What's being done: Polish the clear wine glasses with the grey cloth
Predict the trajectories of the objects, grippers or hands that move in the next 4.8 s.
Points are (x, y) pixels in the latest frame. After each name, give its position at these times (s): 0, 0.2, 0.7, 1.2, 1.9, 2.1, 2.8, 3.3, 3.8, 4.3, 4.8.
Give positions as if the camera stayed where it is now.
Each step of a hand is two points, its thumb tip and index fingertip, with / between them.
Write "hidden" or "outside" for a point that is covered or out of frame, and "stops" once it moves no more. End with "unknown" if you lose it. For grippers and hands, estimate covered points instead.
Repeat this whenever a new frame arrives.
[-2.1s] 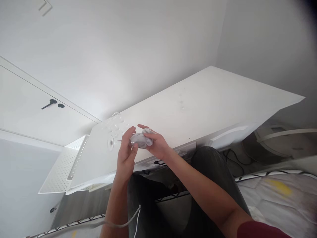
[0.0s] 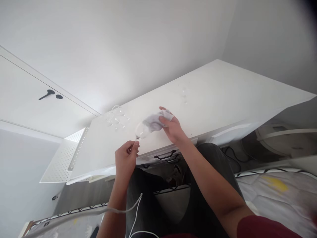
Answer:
grey cloth: (157, 121) (158, 118) (149, 125) (155, 131) (150, 128) (150, 130) (149, 134) (149, 132) (145, 135) (147, 133) (146, 132)
clear wine glass: (141, 132) (135, 132) (136, 129) (151, 133) (145, 129) (140, 129) (147, 132) (148, 132) (146, 132) (146, 130) (146, 129)
left hand: (138, 142)/(139, 148) (134, 142)/(138, 147) (136, 140)/(142, 146) (148, 142)/(151, 150) (143, 143)/(147, 147) (140, 141)/(144, 145) (150, 150)/(149, 154) (151, 147)/(148, 157) (150, 151)/(146, 158) (150, 148)/(150, 156) (153, 146)/(149, 154)
right hand: (161, 117)/(161, 110) (161, 117)/(165, 114) (152, 126)/(152, 109) (159, 120)/(146, 121) (151, 127)/(150, 125) (150, 134)/(151, 128) (148, 130)/(148, 121) (148, 128)/(151, 124) (143, 134)/(147, 121) (146, 130)/(148, 120) (144, 131)/(147, 120)

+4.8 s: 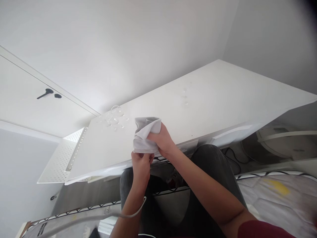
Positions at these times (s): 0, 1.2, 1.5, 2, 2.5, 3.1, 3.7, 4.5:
grey cloth: (146, 134) (142, 136) (137, 153) (138, 154) (146, 137) (153, 138) (161, 137) (152, 132)
clear wine glass: (145, 131) (141, 124) (129, 138) (127, 138) (127, 140) (134, 145) (135, 140) (131, 149)
left hand: (152, 148)/(148, 156) (129, 143)/(127, 135) (133, 131)/(134, 128) (134, 130)/(130, 130) (124, 129)/(122, 131) (137, 139)/(127, 138) (133, 140)/(123, 134) (127, 154)/(124, 139)
right hand: (143, 133)/(146, 122) (139, 135)/(140, 136) (133, 152)/(135, 154) (134, 150)/(135, 151) (148, 132)/(146, 132) (152, 129)/(148, 136) (152, 127)/(153, 132) (144, 129)/(148, 140)

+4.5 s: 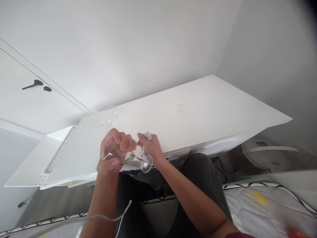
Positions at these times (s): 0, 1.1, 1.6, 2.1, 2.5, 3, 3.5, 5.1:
grey cloth: (147, 138) (170, 124) (170, 123) (171, 125) (173, 125) (173, 124) (174, 124) (169, 118)
clear wine glass: (126, 156) (173, 113) (177, 107) stops
left hand: (120, 160)/(118, 144) (89, 185)/(91, 186) unknown
right hand: (139, 134)/(142, 145) (167, 126)/(170, 126) (166, 126)/(170, 125) (166, 126)/(172, 124) (168, 126)/(174, 124) (169, 126)/(174, 122) (169, 126)/(174, 120) (166, 121)/(172, 116)

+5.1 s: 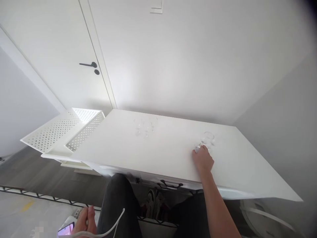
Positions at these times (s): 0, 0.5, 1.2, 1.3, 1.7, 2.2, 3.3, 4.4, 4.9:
grey cloth: (199, 148) (201, 166) (180, 181) (183, 178) (191, 137) (178, 126) stops
clear wine glass: (148, 129) (148, 129) (149, 130) (152, 137) (175, 128) (176, 123) stops
right hand: (196, 149)/(201, 147) (201, 160)/(201, 158) (192, 174)/(186, 171) (195, 171)/(190, 168) (194, 136)/(191, 131) (176, 129)/(182, 119) (180, 129)/(186, 119) (181, 129)/(183, 120) (181, 130)/(183, 119)

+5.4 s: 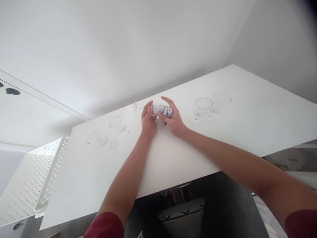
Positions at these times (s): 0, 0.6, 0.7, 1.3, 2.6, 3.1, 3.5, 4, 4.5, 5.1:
grey cloth: (162, 111) (164, 115) (163, 116) (160, 109) (161, 117) (157, 122) (158, 123) (153, 127) (164, 119) (162, 147)
clear wine glass: (153, 110) (158, 122) (157, 124) (154, 117) (158, 123) (158, 125) (158, 127) (157, 118) (164, 109) (148, 136)
left hand: (149, 105)/(152, 102) (151, 145)/(153, 132) (147, 142)/(155, 136) (152, 129)/(156, 131) (155, 129)/(154, 139) (158, 131)/(154, 139) (159, 133)/(156, 140) (158, 131)/(159, 133) (152, 128)/(156, 117) (150, 143)/(153, 130)
right hand: (160, 113)/(162, 98) (160, 108)/(160, 108) (160, 109)/(159, 108) (164, 107)/(162, 100) (163, 108)/(160, 110) (156, 123)/(155, 121) (157, 119)/(155, 119) (149, 128)/(152, 122) (160, 112)/(159, 116) (150, 148)/(145, 138)

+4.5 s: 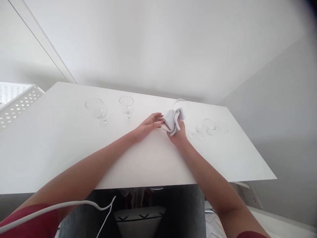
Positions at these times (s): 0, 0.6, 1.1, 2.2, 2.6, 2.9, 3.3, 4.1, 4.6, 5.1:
grey cloth: (172, 121) (162, 145) (162, 144) (171, 141) (161, 146) (169, 137) (160, 149) (150, 145) (157, 153) (202, 165)
clear wine glass: (177, 112) (154, 129) (155, 130) (153, 124) (151, 123) (153, 124) (150, 122) (159, 121) (168, 125) (223, 144)
left hand: (161, 124)/(165, 116) (159, 137)/(162, 126) (155, 141)/(160, 128) (155, 134)/(158, 120) (151, 131)/(155, 119) (154, 132)/(156, 120) (158, 129)/(156, 117) (162, 130)/(164, 113) (156, 122)/(159, 105) (148, 110)/(143, 128)
right hand: (174, 114)/(167, 117) (151, 141)/(147, 130) (156, 142)/(151, 136) (177, 132)/(174, 134) (165, 132)/(162, 135) (170, 139)/(171, 129) (161, 152)/(159, 134) (153, 149)/(151, 131) (160, 157)/(159, 138) (205, 169)/(204, 153)

